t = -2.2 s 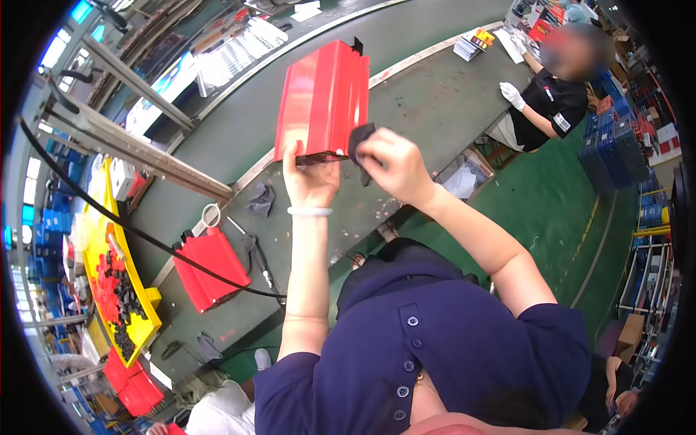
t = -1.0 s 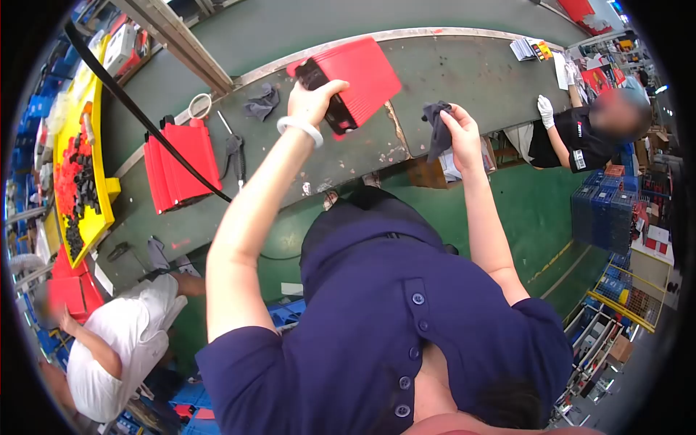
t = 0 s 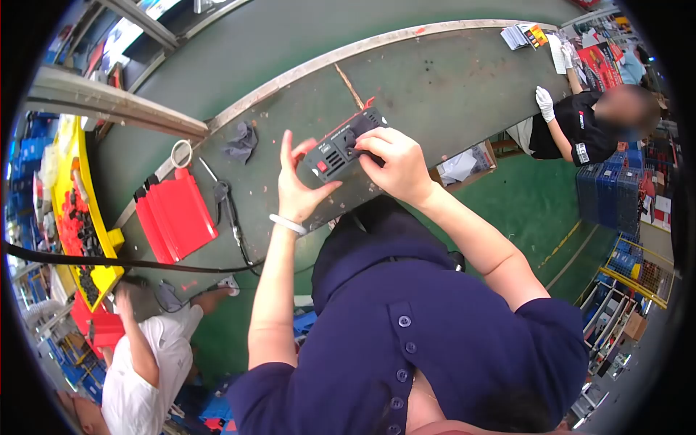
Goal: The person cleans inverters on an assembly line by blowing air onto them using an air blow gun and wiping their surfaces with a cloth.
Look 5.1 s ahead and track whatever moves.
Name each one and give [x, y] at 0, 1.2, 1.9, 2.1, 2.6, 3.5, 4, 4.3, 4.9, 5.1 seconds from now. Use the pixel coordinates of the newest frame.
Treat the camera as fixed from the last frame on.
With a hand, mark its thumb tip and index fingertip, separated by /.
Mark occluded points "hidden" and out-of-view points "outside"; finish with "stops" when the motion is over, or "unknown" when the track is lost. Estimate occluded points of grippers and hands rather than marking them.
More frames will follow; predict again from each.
red inverter: [339, 147] [351, 151] [346, 142] [346, 137] [328, 143] [325, 153] [328, 151] [331, 146] [349, 167] [351, 165]
dark gray wiping cloth: [359, 136] [357, 170] [397, 193] [404, 194] [433, 194] [367, 182] [370, 168] [415, 174] [428, 225] [429, 223]
left hand: [339, 184]/[290, 132] [341, 182]/[316, 145] [337, 172]/[307, 135] [339, 171]/[302, 130] [289, 142]/[302, 134] [282, 180]/[316, 166] [280, 177]/[320, 164] [280, 174]/[316, 158] [287, 174]/[327, 152] [289, 171]/[328, 150]
right hand: [365, 155]/[362, 147] [364, 184]/[367, 181] [396, 195]/[395, 190] [401, 193]/[402, 186] [435, 183]/[434, 178] [373, 183]/[369, 173] [383, 180]/[383, 170] [417, 184]/[415, 170] [406, 176]/[405, 143] [407, 175]/[409, 137]

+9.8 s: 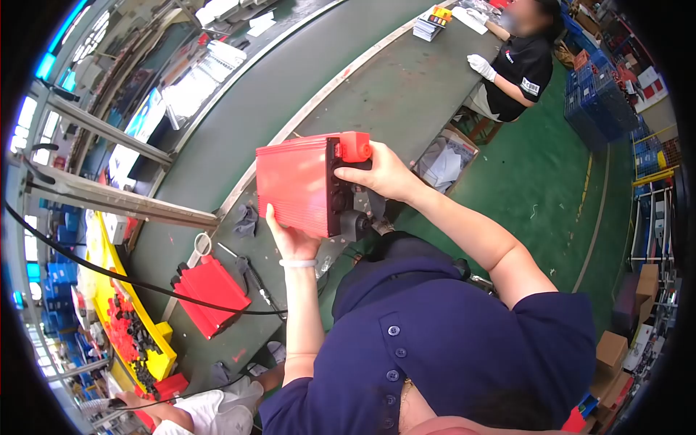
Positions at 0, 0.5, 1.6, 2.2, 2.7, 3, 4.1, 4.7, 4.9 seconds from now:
red inverter: [304, 185] [309, 183] [303, 172] [315, 166] [356, 103] [400, 73] [440, 56] stops
dark gray wiping cloth: [375, 202] [379, 202] [326, 149] [400, 192] [379, 129] [373, 77] [452, 129] [324, 199] [298, 222]
left hand: [268, 203]/[296, 182] [271, 202]/[298, 181] [270, 195]/[297, 177] [282, 187]/[307, 177] [322, 133]/[320, 131] [366, 110]/[348, 112] [417, 101]/[418, 113] [253, 318]/[241, 338] [229, 302]/[224, 326]
right hand: [336, 172]/[334, 154] [340, 171]/[339, 153] [341, 157]/[328, 146] [396, 187]/[390, 181] [391, 132]/[386, 127] [376, 58]/[374, 54] [442, 115]/[441, 112] [305, 204]/[304, 201] [276, 232]/[275, 226]

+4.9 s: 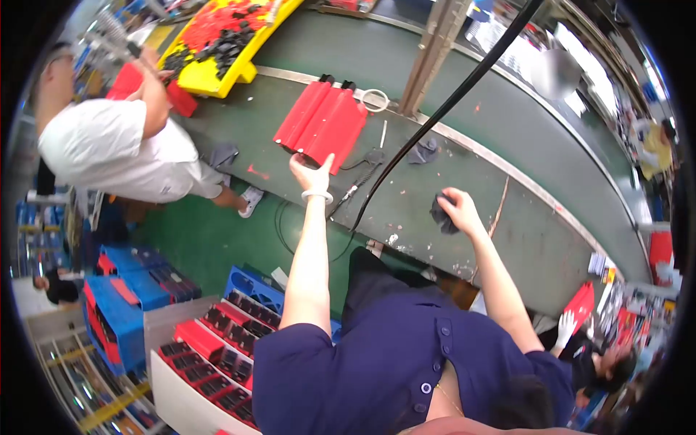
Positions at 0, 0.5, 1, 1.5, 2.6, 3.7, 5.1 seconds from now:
red inverter: [334, 130] [337, 138] [337, 138] [306, 175] [290, 354] [290, 315] [293, 299]
air blow gun with hose: [370, 163] [370, 163] [374, 178] [379, 189] [366, 306] [372, 300] [349, 278]
left hand: [330, 155]/[296, 153] [330, 160]/[307, 158] [334, 154]/[312, 151] [306, 203]/[282, 196] [293, 371]/[278, 366] [281, 342]/[293, 333] [283, 328]/[297, 320]
right hand: [438, 201]/[441, 196] [356, 270]/[362, 273] [368, 172]/[383, 181] [368, 197]/[368, 185] [376, 319]/[374, 310] [378, 316]/[371, 304] [355, 291]/[351, 280]

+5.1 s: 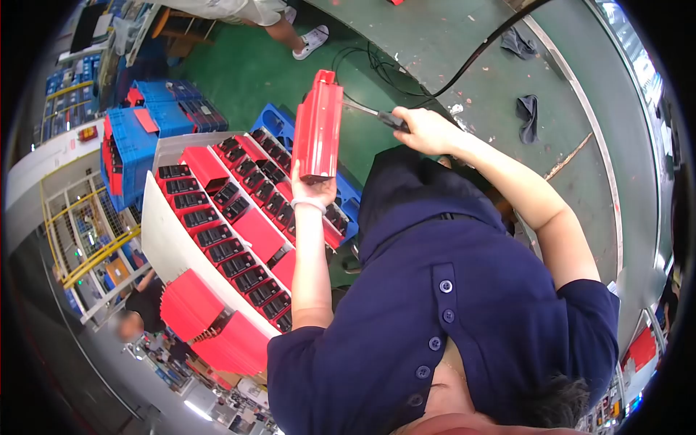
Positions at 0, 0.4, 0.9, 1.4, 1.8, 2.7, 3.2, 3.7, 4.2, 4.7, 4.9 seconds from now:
red inverter: [319, 128] [311, 140] [334, 138] [409, 135] [514, 158] [554, 148] [553, 141] [552, 149] [548, 136] stops
dark gray wiping cloth: [527, 117] [527, 117] [527, 117] [528, 113] [574, 201] [526, 190] [554, 172] [550, 173] [550, 166] [544, 140] [537, 146]
air blow gun with hose: [394, 122] [378, 58] [459, 26] [467, 30] stops
left hand: [294, 159]/[313, 157] [287, 167]/[304, 164] [307, 162]/[308, 158] [374, 158]/[358, 127] [479, 167]/[490, 135] [535, 148]/[548, 122] [528, 138]/[544, 112] [528, 143]/[547, 121] [520, 128]/[540, 106] [508, 122]/[530, 99] [505, 123]/[528, 101]
right hand: [396, 135]/[396, 122] [377, 73]/[383, 67] [452, 5]/[483, 18] [522, 115]/[532, 111] [584, 183]/[587, 179] [497, 209]/[497, 210] [547, 174]/[548, 166] [557, 173]/[553, 172] [569, 162]/[566, 157] [538, 150]/[541, 146] [536, 150]/[539, 147]

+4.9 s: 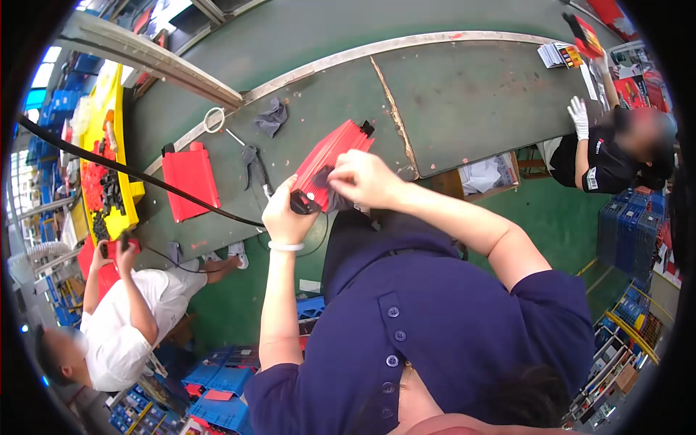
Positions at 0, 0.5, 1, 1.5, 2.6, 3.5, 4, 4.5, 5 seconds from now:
red inverter: [332, 161] [326, 164] [302, 167] [318, 149] [337, 133] [345, 144] [323, 144] [340, 159] [336, 135]
dark gray wiping cloth: [331, 187] [333, 165] [344, 105] [390, 101] [341, 198] [373, 86] [416, 75] [388, 73] [353, 170]
left hand: [313, 199]/[296, 176] [316, 196]/[296, 172] [293, 178]/[274, 173] [291, 185]/[314, 172] [306, 180]/[335, 171] [313, 179]/[335, 172] [296, 194]/[324, 180] [307, 202]/[335, 192] [297, 181]/[319, 175]
right hand: [336, 186]/[336, 179] [345, 150]/[348, 144] [363, 96]/[359, 91] [396, 100]/[393, 89] [348, 219]/[339, 213] [384, 96]/[373, 78] [423, 75]/[408, 58] [390, 78]/[378, 69] [363, 191]/[352, 190]

